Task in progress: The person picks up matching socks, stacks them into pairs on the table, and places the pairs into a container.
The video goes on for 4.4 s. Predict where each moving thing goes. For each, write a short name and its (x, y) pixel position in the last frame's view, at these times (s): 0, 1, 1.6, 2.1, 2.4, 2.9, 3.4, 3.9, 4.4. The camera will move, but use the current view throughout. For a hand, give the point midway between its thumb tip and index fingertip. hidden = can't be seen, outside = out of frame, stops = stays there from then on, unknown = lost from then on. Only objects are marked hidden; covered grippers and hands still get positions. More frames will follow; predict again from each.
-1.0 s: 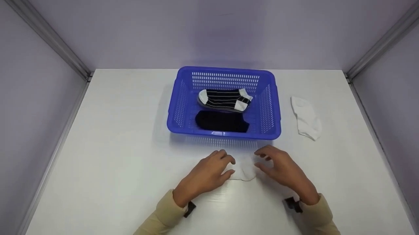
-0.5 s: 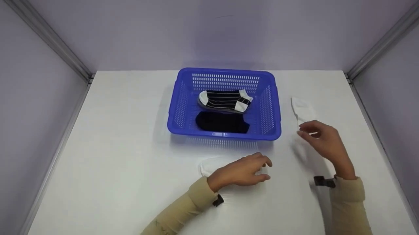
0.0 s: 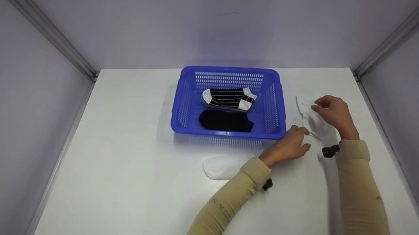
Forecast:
white ankle sock: (312, 118) (305, 133) (322, 134) (307, 145) (279, 149) (249, 154) (244, 158) (243, 158) (244, 166)
right hand: (313, 104) (304, 120) (322, 120) (312, 126) (287, 132) (253, 154) (248, 168) (260, 161) (263, 155)

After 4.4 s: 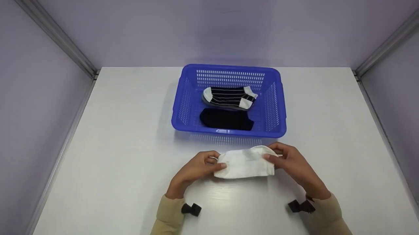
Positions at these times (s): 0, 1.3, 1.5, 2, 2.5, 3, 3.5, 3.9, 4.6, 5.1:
white ankle sock: (245, 163) (236, 165) (237, 165) (236, 163) (236, 161) (236, 158) (239, 156) (239, 157) (234, 166) (234, 169)
left hand: (224, 164) (216, 156) (221, 160) (221, 171) (216, 166) (217, 159) (218, 153) (219, 149) (217, 165) (213, 165)
right hand: (263, 153) (259, 156) (255, 163) (254, 168) (259, 164) (257, 159) (260, 152) (261, 147) (254, 160) (256, 160)

